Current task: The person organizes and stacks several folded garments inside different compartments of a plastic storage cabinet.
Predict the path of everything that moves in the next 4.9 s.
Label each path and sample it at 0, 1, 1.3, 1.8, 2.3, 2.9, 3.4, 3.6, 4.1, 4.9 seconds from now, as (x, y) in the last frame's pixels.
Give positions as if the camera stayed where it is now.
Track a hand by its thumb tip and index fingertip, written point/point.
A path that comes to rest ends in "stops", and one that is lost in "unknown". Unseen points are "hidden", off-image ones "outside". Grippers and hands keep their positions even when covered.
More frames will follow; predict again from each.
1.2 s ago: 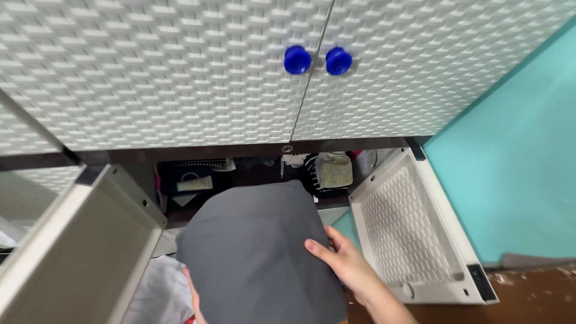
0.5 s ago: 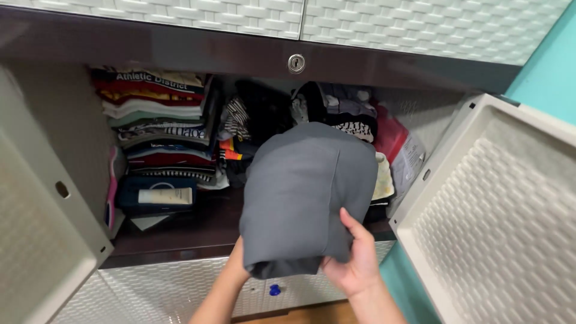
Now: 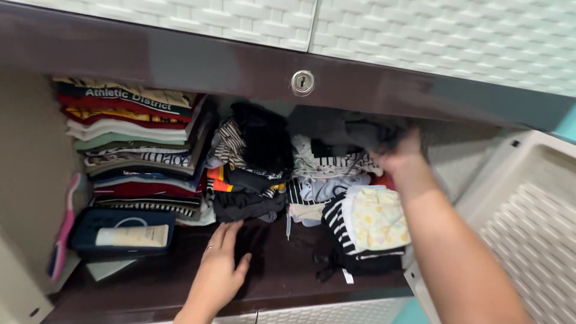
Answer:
folded dark gray garment: (347, 128) (336, 91) (357, 100) (362, 90) (347, 109) (343, 101) stops
small blue container with red lid: hidden hidden hidden hidden hidden hidden outside outside outside (31, 309)
left hand: (249, 254)/(241, 219) (323, 164)/(321, 126) (277, 174)/(273, 155) (275, 174)/(267, 154) (265, 186)/(259, 144) (165, 312)/(164, 275) outside outside unknown
right hand: (403, 107)/(378, 101) (322, 108)/(318, 91) (302, 111)/(302, 100) (303, 105)/(299, 96) (327, 94)/(336, 82) (213, 323)/(197, 266) outside/(193, 288) outside/(195, 294) outside (51, 310)/(69, 268)

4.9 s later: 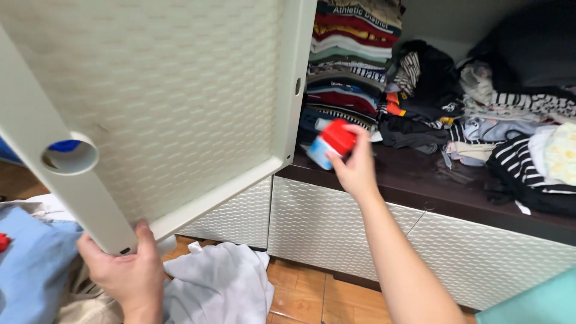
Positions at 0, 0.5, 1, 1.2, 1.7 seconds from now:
small blue container with red lid: (331, 144) (310, 131) hidden hidden hidden
white woven cabinet door with blue knob: (162, 112) (178, 102) (410, 81) (404, 87) (382, 49)
left hand: (143, 227)/(110, 232) (180, 245)/(138, 253) outside/(456, 267) (485, 275)/(499, 209) (467, 217)/(495, 150)
right hand: (328, 153)/(346, 128) (328, 188)/(357, 152) unknown

